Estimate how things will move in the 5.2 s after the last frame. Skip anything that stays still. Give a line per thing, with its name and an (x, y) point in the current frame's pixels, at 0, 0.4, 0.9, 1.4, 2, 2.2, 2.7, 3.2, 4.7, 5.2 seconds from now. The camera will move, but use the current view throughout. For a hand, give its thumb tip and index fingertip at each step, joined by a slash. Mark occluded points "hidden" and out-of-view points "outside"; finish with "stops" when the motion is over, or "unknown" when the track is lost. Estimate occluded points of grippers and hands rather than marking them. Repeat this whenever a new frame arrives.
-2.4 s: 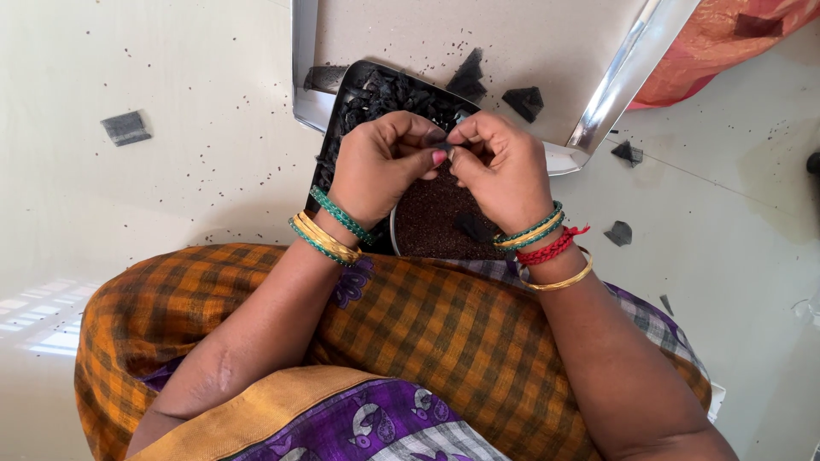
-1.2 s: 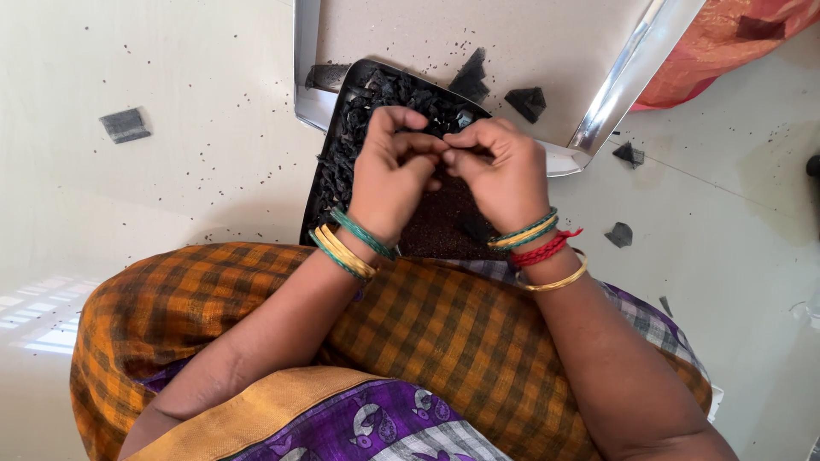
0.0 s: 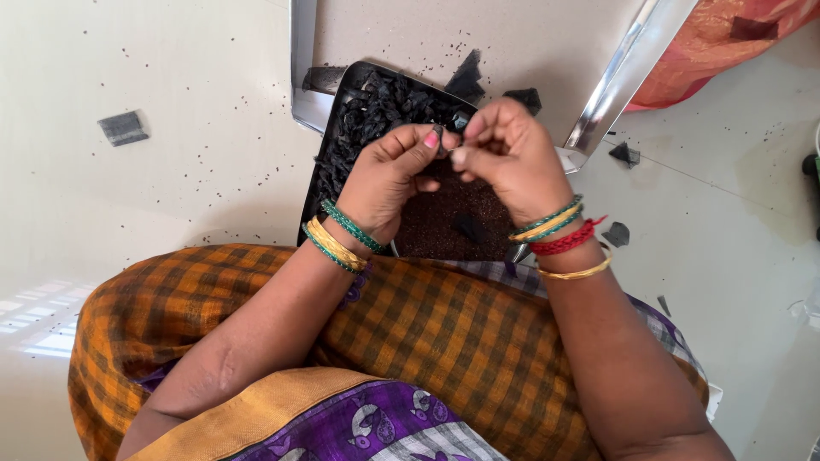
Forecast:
small black mesh piece: (438, 133) (445, 152) (440, 157) (441, 153) (434, 144) (433, 144) (428, 136) hidden hidden hidden
small black mesh piece: (469, 228) (469, 228) (469, 228) (469, 228) (469, 228) (469, 228) (469, 228) (469, 228) (448, 214) (448, 196)
left hand: (432, 136)/(447, 138) (441, 160)/(445, 162) (435, 165)/(436, 170) (437, 160)/(436, 165) (426, 146)/(425, 154) (428, 143)/(430, 160) (427, 155)/(423, 159) (376, 113)/(366, 92) (426, 191)/(425, 200) (441, 193)/(437, 169)
right hand: (458, 150)/(470, 134) (457, 162)/(441, 135) (452, 161)/(451, 152) (448, 141)/(459, 151) (436, 150)/(435, 119) (444, 143)/(438, 141) (434, 133)/(447, 147) (462, 176)/(463, 181) (469, 188)/(469, 183) (451, 203)/(467, 194)

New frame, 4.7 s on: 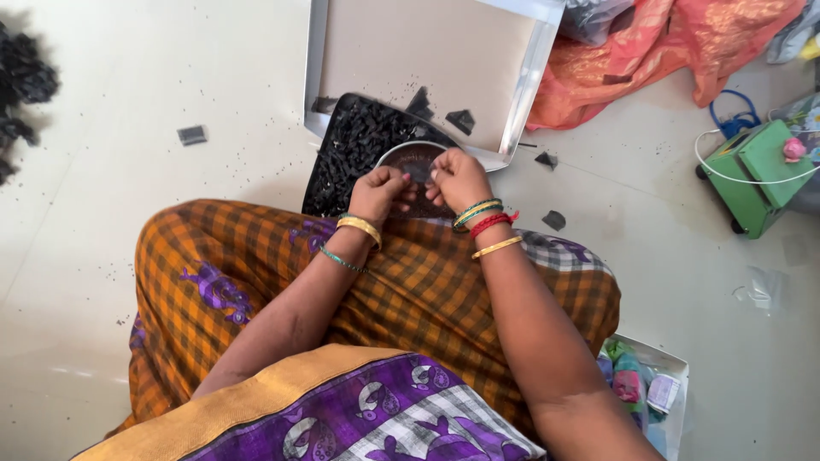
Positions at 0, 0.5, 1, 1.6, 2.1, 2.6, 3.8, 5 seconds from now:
small black mesh piece: (419, 184) (419, 174) (426, 177) (416, 181) (412, 193) (405, 186) stops
left hand: (405, 175)/(405, 182) (417, 181)/(415, 169) (430, 183)/(415, 162) (416, 186)/(408, 177) (402, 187)/(402, 183) (393, 179)/(394, 176) (389, 178)/(394, 172) (396, 182)/(395, 175)
right hand: (433, 171)/(433, 168) (421, 179)/(431, 172) (427, 181)/(434, 174) (421, 183)/(423, 180) (422, 192)/(421, 187) (411, 221)/(414, 210) (420, 190)/(405, 156) (407, 180)/(406, 177)

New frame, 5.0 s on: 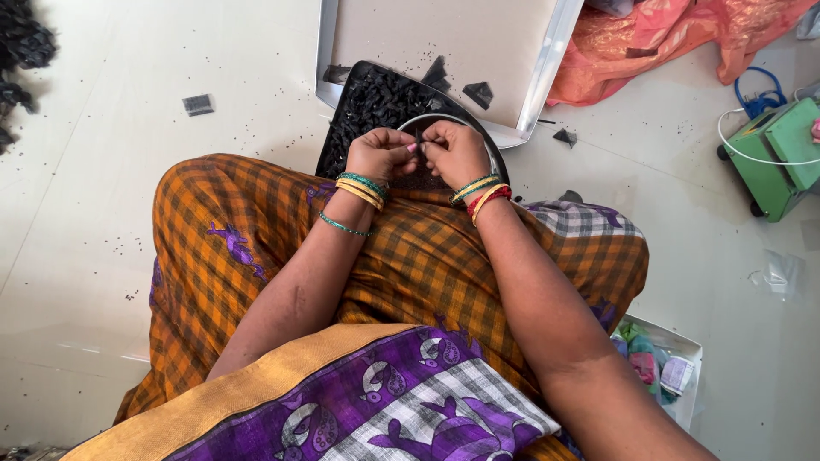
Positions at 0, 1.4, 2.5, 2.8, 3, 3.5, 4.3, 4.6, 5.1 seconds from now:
left hand: (411, 147)/(410, 140) (412, 155)/(414, 155) (415, 147)/(419, 148) (406, 142)/(413, 143) (412, 132)/(419, 141) (404, 142)/(423, 137) (401, 133)/(420, 134) (399, 143)/(420, 139) (405, 141)/(409, 140)
right hand: (423, 144)/(423, 141) (413, 171)/(412, 152) (423, 158)/(419, 144) (431, 151)/(428, 145) (428, 152)/(424, 142) (420, 159)/(417, 144) (428, 143)/(425, 136) stops

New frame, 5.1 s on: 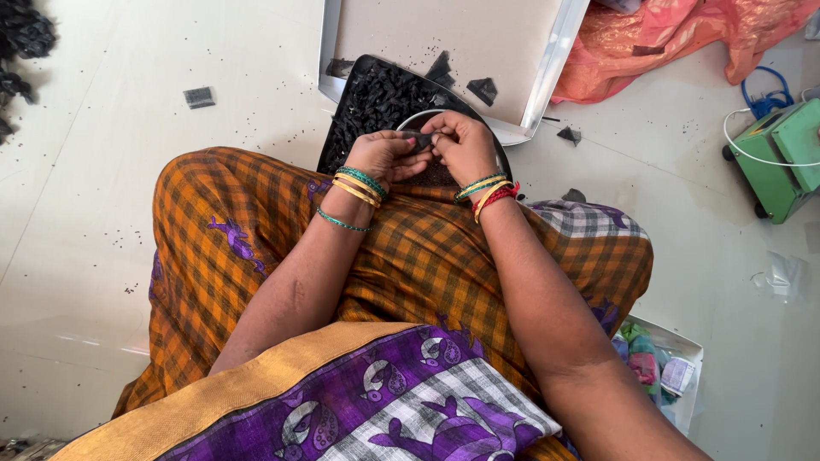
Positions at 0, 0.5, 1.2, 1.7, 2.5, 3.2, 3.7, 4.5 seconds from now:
right hand: (434, 136)/(426, 132) (435, 148)/(433, 144) (438, 184)/(441, 177) (430, 137)/(430, 136) (434, 145)/(437, 124) (436, 144)/(436, 138) (439, 146)/(429, 138) (422, 145)/(425, 143)

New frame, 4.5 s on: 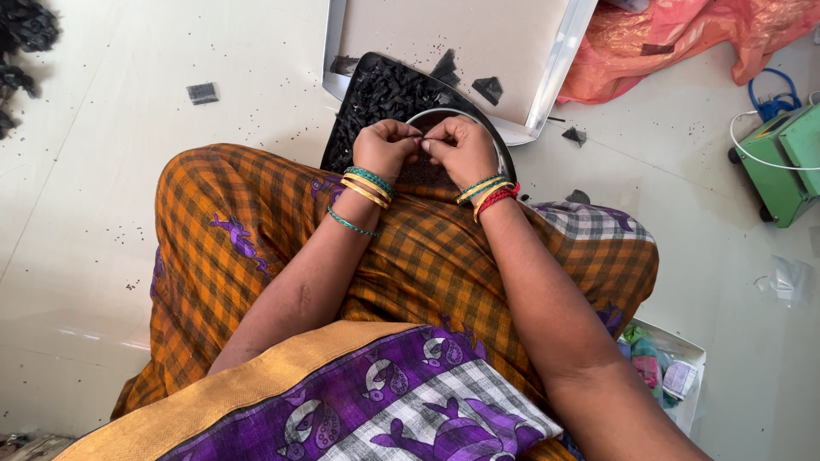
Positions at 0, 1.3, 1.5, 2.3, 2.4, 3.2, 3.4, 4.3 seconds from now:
left hand: (417, 138)/(416, 134) (422, 154)/(428, 136) (427, 149)/(441, 134) (413, 131)/(418, 135) (410, 132)/(417, 134) (425, 156)/(431, 157) (427, 155)/(428, 164) (429, 143)/(427, 145)
right hand: (426, 143)/(429, 141) (437, 140)/(438, 135) (441, 135)/(441, 130) (423, 135)/(426, 131) (425, 136)/(426, 134) (434, 156)/(429, 141) (435, 155)/(430, 143) (440, 119)/(434, 140)

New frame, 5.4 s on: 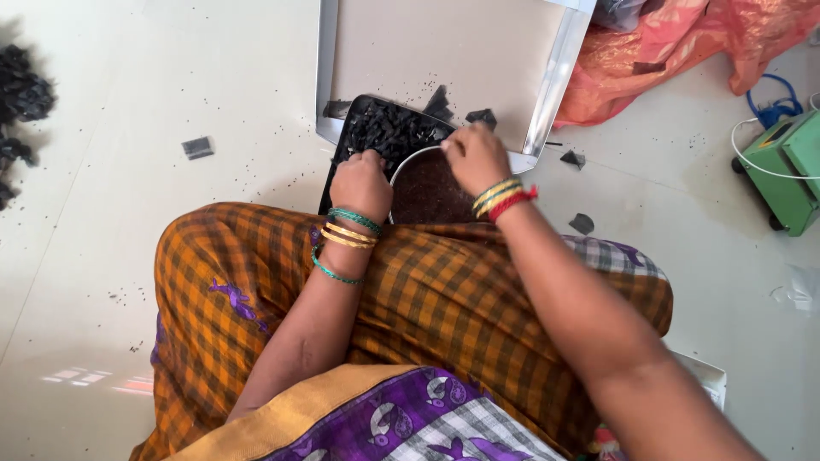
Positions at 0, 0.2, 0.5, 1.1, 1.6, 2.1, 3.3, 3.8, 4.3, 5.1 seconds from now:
pointed black mesh piece: (438, 102) (438, 102) (437, 113) (431, 118) (408, 164) (412, 179) (411, 181) (404, 177) stops
left hand: (379, 161)/(376, 165) (376, 171)/(379, 138) (382, 166)/(392, 144) (404, 160)/(400, 155) (407, 172)/(396, 178) (399, 164)/(385, 176) (393, 178)/(395, 172) (388, 177)/(388, 172) (391, 179)/(392, 174) (392, 179)/(395, 175)
right hand: (445, 141)/(452, 148) (466, 120)/(453, 119) (470, 134)/(447, 132) (446, 127)/(448, 120) (417, 171)/(424, 163) (420, 167)/(422, 167) (433, 194)/(428, 188) (411, 221)/(412, 216) (407, 180)/(409, 177) (410, 185)/(410, 179)

